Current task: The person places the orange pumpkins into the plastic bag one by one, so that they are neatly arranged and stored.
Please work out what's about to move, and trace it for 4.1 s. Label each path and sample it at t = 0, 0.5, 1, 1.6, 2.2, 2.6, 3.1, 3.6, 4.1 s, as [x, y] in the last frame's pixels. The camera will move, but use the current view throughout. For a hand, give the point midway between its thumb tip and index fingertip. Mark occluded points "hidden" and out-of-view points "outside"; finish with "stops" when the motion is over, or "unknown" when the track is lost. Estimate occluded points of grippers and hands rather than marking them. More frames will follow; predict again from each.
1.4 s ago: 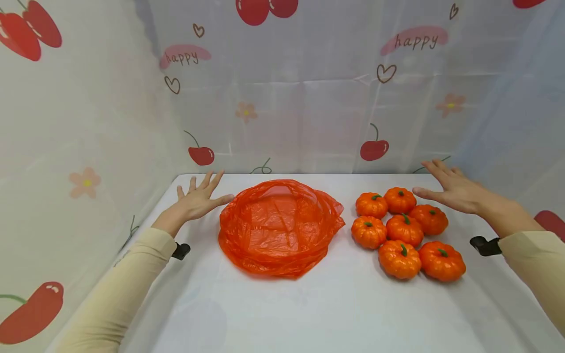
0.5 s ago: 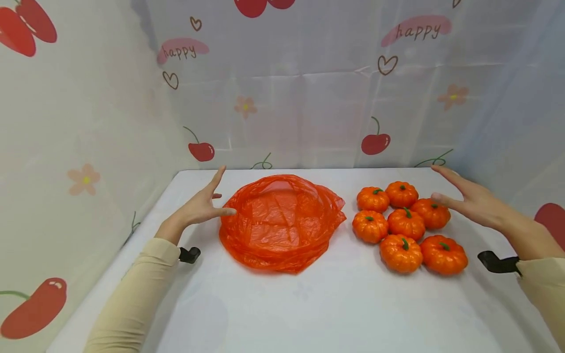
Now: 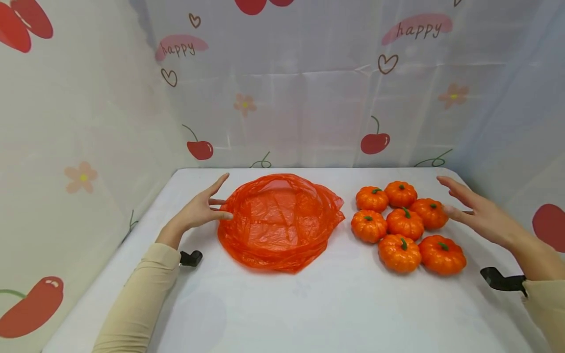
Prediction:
small orange pumpkin: [442, 255] [442, 255] [442, 255] [442, 255] [441, 255] [442, 254] [448, 242] [433, 220] [397, 206]
left hand: [233, 195] [238, 209] [238, 213] [236, 217] stops
right hand: [442, 193] [445, 206] [444, 220] [444, 238] [445, 251] [448, 253] [455, 241] [440, 220] [400, 206]

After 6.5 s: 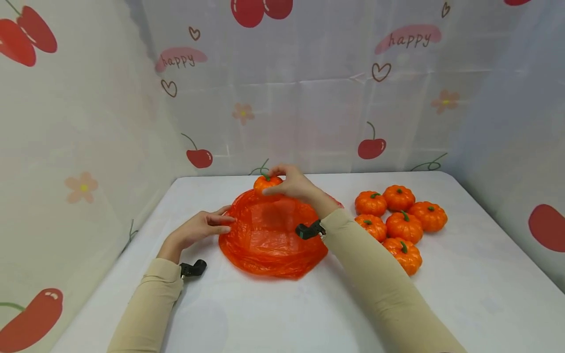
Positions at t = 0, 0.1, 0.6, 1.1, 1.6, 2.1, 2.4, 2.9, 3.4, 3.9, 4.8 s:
small orange pumpkin: [267, 186] [265, 187] [260, 195] [260, 202] stops
right hand: [267, 186] [265, 187] [259, 196] [258, 202] [258, 203] [267, 191] [273, 190] [293, 202] [329, 222] [363, 227] [399, 243]

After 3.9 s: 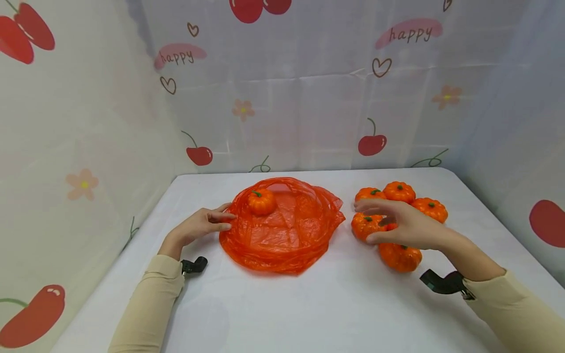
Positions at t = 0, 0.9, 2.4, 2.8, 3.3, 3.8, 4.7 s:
small orange pumpkin: [401, 255] [401, 255] [398, 260] [401, 255] [391, 238] [364, 226] [320, 202]
right hand: [363, 224] [399, 240] [405, 262] [409, 256] [400, 238] [371, 226] [324, 206]

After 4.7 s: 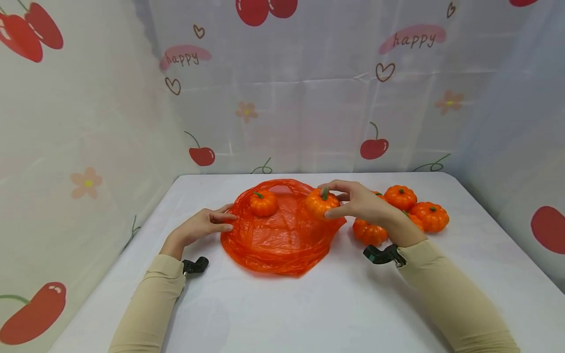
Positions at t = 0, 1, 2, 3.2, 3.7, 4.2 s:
small orange pumpkin: [322, 204] [286, 189] [284, 196] stops
right hand: [326, 208] [288, 190] [286, 196] [293, 190] [310, 190] [338, 198]

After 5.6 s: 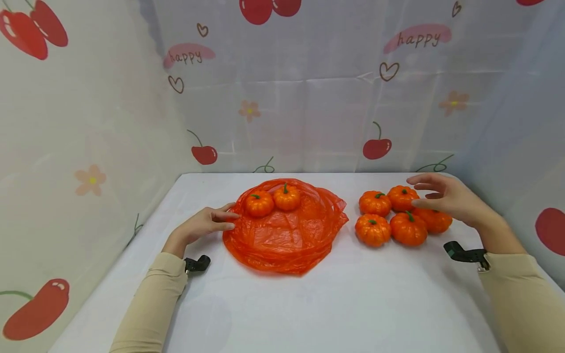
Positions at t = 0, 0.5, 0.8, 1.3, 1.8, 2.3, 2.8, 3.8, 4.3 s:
small orange pumpkin: [433, 220] [433, 220] [433, 220] [433, 220] [434, 217] [440, 211] [438, 197] [379, 189] [355, 192]
right hand: [411, 194] [426, 198] [432, 205] [435, 215] [435, 217] [441, 210] [436, 194] [379, 187] [356, 191]

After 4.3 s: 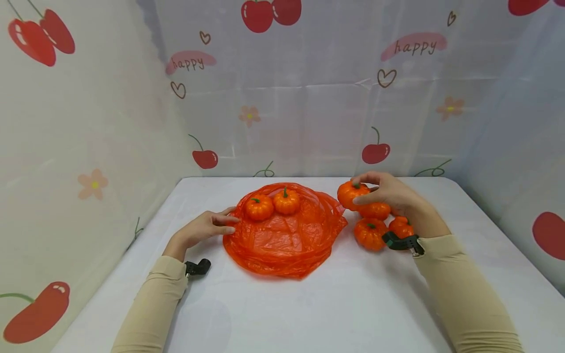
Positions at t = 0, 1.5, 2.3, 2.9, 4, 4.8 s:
small orange pumpkin: [354, 195] [307, 204] [311, 205] stops
right hand: [354, 194] [306, 204] [309, 204] [312, 203] [326, 203] [365, 212]

